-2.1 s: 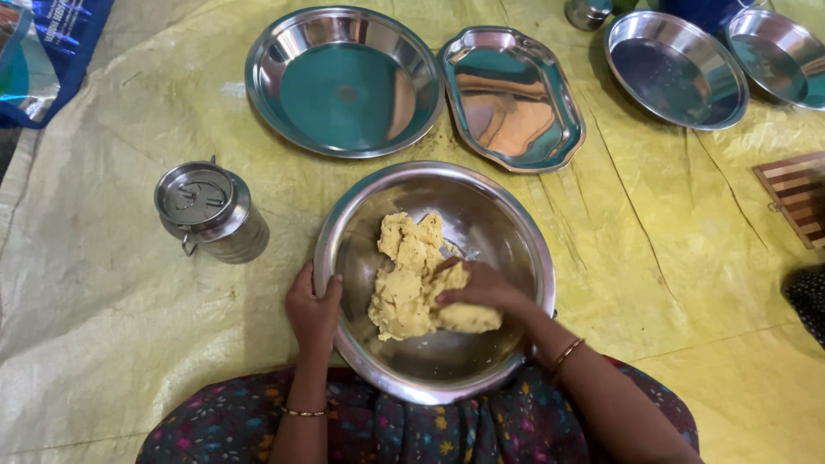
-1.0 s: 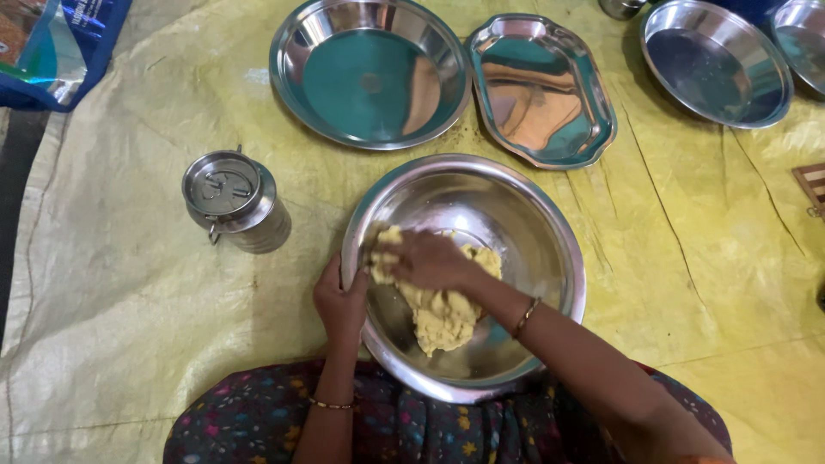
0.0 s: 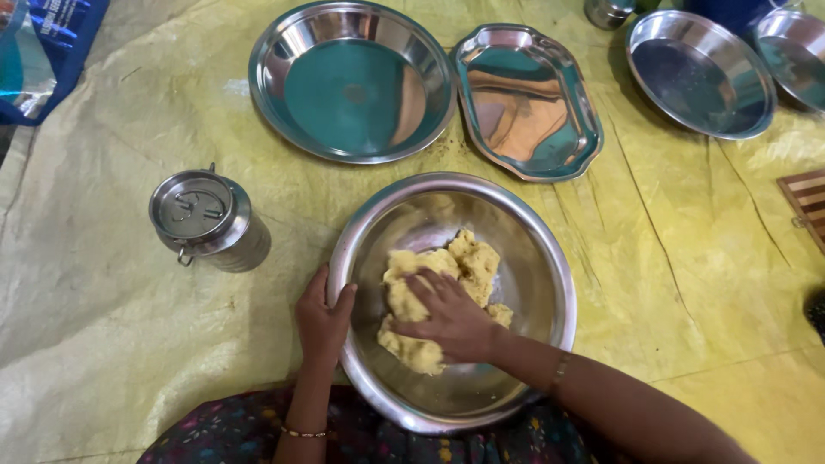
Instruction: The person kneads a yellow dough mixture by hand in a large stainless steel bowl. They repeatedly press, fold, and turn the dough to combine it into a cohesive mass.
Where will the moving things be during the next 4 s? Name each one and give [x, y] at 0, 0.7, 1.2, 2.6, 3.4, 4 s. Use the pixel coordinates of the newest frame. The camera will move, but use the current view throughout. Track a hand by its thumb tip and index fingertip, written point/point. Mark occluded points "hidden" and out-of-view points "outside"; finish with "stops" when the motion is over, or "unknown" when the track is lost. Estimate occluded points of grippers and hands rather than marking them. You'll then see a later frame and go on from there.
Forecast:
large lump of yellow dough: [428, 296] [430, 318] [421, 309] [417, 271] [415, 301] [415, 301]
small lump of yellow dough: hidden hidden hidden [480, 275] [487, 320] [471, 359]
right hand: [437, 358]/[391, 324] [461, 374]/[441, 333] [399, 241]/[402, 242] [390, 363]/[368, 315] [467, 300]/[462, 273] [444, 347]/[459, 331]

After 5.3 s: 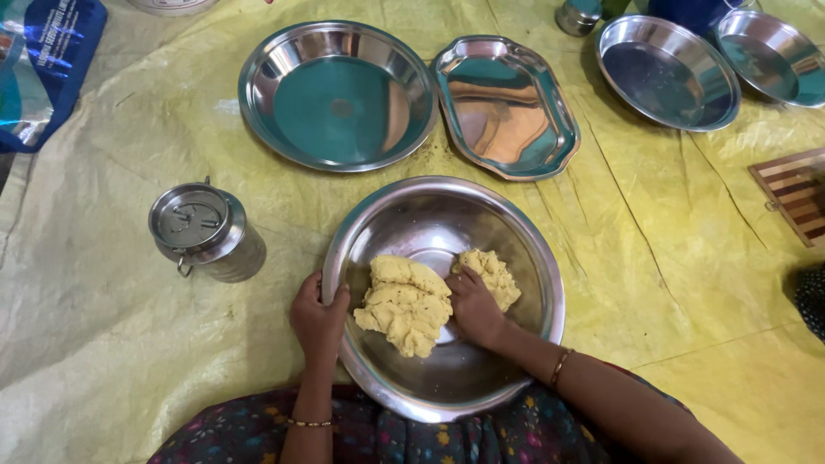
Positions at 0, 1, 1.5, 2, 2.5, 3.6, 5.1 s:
large lump of yellow dough: [406, 303] [390, 316] [399, 274] [402, 245] [391, 267] [394, 280] [381, 277]
small lump of yellow dough: [489, 278] [477, 272] [477, 272] [477, 272] [477, 272] [457, 303] [457, 302]
right hand: [443, 317]/[438, 297] [397, 367]/[386, 293] [388, 277]/[380, 225] [408, 268]/[405, 237] [376, 314]/[362, 277] [447, 347]/[440, 298] [397, 321]/[384, 244]

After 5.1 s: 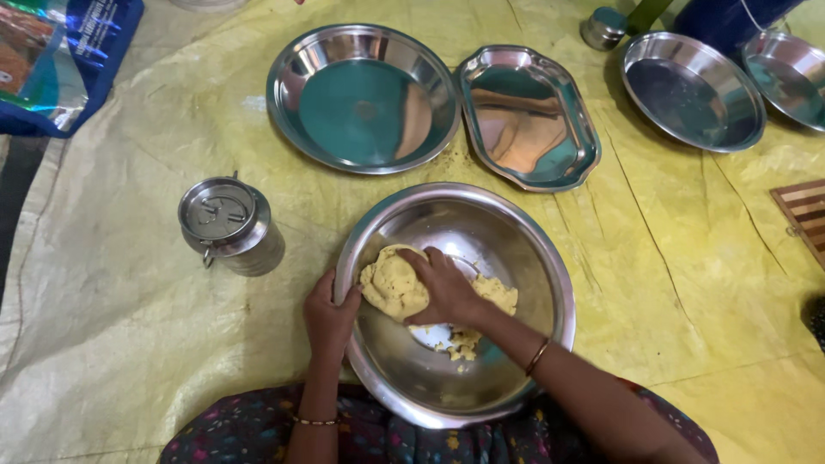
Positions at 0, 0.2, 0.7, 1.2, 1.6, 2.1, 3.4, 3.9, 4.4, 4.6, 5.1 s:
large lump of yellow dough: [396, 282] [397, 270] [433, 248] stops
small lump of yellow dough: [482, 309] [482, 309] [464, 297] [428, 342] [448, 348] [462, 338] [420, 338] [467, 299] [464, 317] [449, 321] [482, 290]
right hand: [409, 327]/[400, 250] [421, 302]/[392, 249] [473, 265]/[469, 225] [412, 337]/[404, 308] [441, 382]/[422, 341] [444, 358]/[440, 321] [410, 366]/[404, 327] [474, 319]/[468, 284] [480, 289]/[469, 281] [451, 338]/[444, 298] [478, 285]/[485, 263]

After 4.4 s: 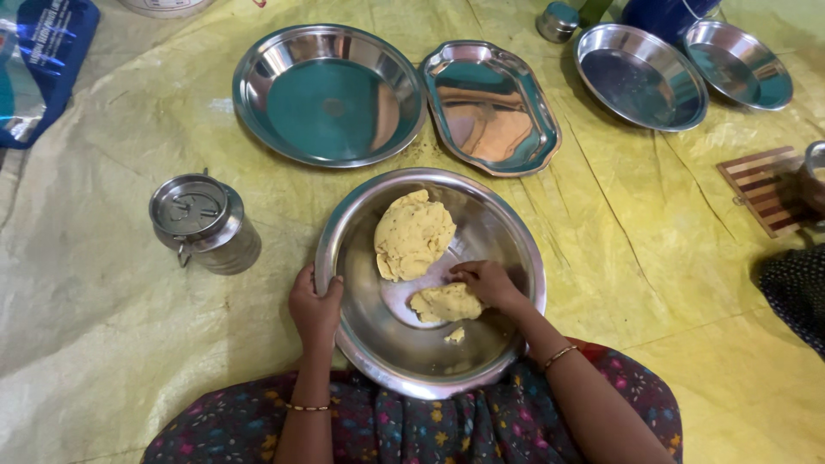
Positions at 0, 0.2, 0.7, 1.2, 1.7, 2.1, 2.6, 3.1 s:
small lump of yellow dough: [446, 303] [432, 308] [462, 274] [418, 313] stops
right hand: [461, 276]/[450, 269] [435, 324]/[427, 286] [458, 270]/[464, 250] [463, 289]/[456, 279] [460, 321]/[455, 314] [455, 304]/[448, 302] [445, 339]/[445, 334] [447, 377]/[447, 369]

